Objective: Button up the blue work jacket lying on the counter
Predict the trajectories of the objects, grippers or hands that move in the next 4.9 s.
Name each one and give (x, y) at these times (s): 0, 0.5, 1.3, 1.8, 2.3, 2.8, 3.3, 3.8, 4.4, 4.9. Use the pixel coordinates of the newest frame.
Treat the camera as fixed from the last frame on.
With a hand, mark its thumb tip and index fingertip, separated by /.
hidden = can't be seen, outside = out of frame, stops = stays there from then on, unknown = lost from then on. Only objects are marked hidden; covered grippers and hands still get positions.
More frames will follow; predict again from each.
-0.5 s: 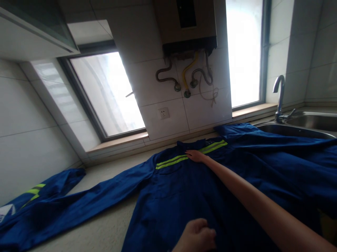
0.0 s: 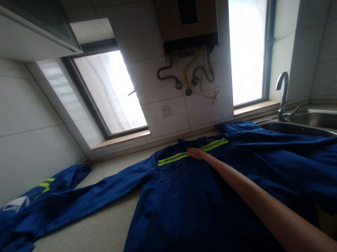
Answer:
right hand: (188, 153)/(186, 151) (191, 148)/(191, 150) (203, 137)/(202, 136) (206, 139)/(209, 142) (206, 135)/(204, 135) (202, 131)/(199, 132) (208, 134)/(208, 134) unknown

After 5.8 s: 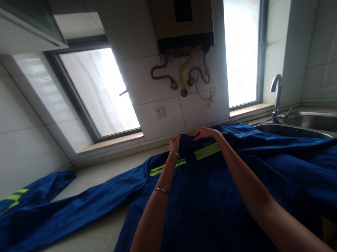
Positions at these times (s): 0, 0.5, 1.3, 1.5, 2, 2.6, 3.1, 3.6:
left hand: (181, 136)/(182, 135) (173, 150)/(173, 146) (186, 158)/(185, 154) (186, 158)/(186, 154) (164, 159)/(161, 157) (162, 159)/(157, 158) (183, 157)/(182, 152) (184, 155)/(182, 150)
right hand: (194, 141)/(194, 141) (200, 137)/(199, 135) (186, 144)/(189, 148) (182, 142)/(184, 147) (192, 144)/(194, 141) (182, 148)/(182, 147) (190, 149)/(189, 148) (189, 150)/(191, 147)

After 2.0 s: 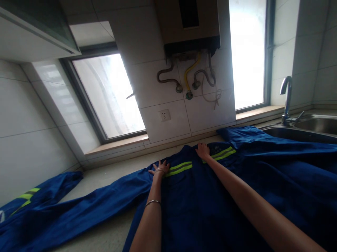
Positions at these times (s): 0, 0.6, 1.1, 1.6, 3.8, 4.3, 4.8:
blue work jacket with yellow stripes: (200, 193) (200, 194) (201, 194) (201, 193) hidden (214, 220) (203, 200)
left hand: (169, 162)/(166, 160) (167, 162)/(162, 161) (189, 161)/(187, 155) (189, 159)/(187, 154) unknown
right hand: (198, 148)/(199, 145) (188, 151)/(187, 150) (196, 153)/(194, 151) (195, 154)/(196, 150) unknown

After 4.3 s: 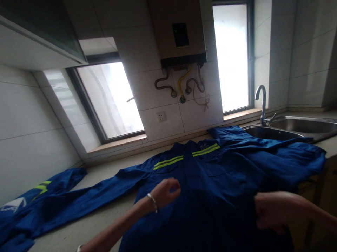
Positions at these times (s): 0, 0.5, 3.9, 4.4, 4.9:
blue work jacket with yellow stripes: (195, 187) (191, 183) (188, 176) stops
left hand: (179, 193)/(179, 193) (180, 159)/(175, 154) unknown
right hand: (257, 217)/(267, 222) (192, 153)/(196, 148) (189, 146)/(192, 143) unknown

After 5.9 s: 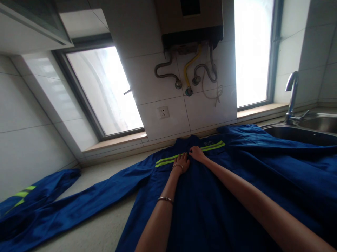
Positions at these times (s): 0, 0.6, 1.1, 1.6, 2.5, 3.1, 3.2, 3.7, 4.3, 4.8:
right hand: (190, 152)/(189, 150) (191, 151)/(187, 147) (189, 152)/(186, 149) (188, 151)/(185, 150) (189, 155)/(186, 153) (188, 153)/(186, 151) (189, 151)/(187, 149) (191, 148)/(188, 145) (193, 144)/(191, 141) (192, 145)/(190, 142)

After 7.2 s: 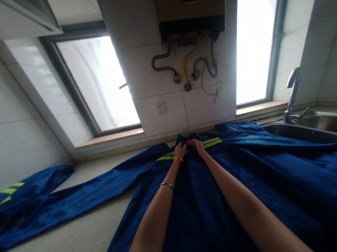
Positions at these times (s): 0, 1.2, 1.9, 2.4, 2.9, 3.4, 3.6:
blue work jacket with yellow stripes: (192, 181) (192, 181) (192, 181) (192, 182) (194, 183) (198, 190) (199, 197)
left hand: (186, 145)/(185, 144) (183, 150)/(181, 146) (184, 153)/(184, 149) (183, 152)/(182, 147) (183, 151)/(184, 149) (200, 171)/(196, 172) (209, 229)/(199, 236)
right hand: (193, 140)/(187, 142) (188, 148)/(187, 148) (186, 153)/(186, 151) (190, 182)/(193, 182) (204, 173)/(203, 173) (204, 172)/(204, 173) (202, 173)/(201, 174)

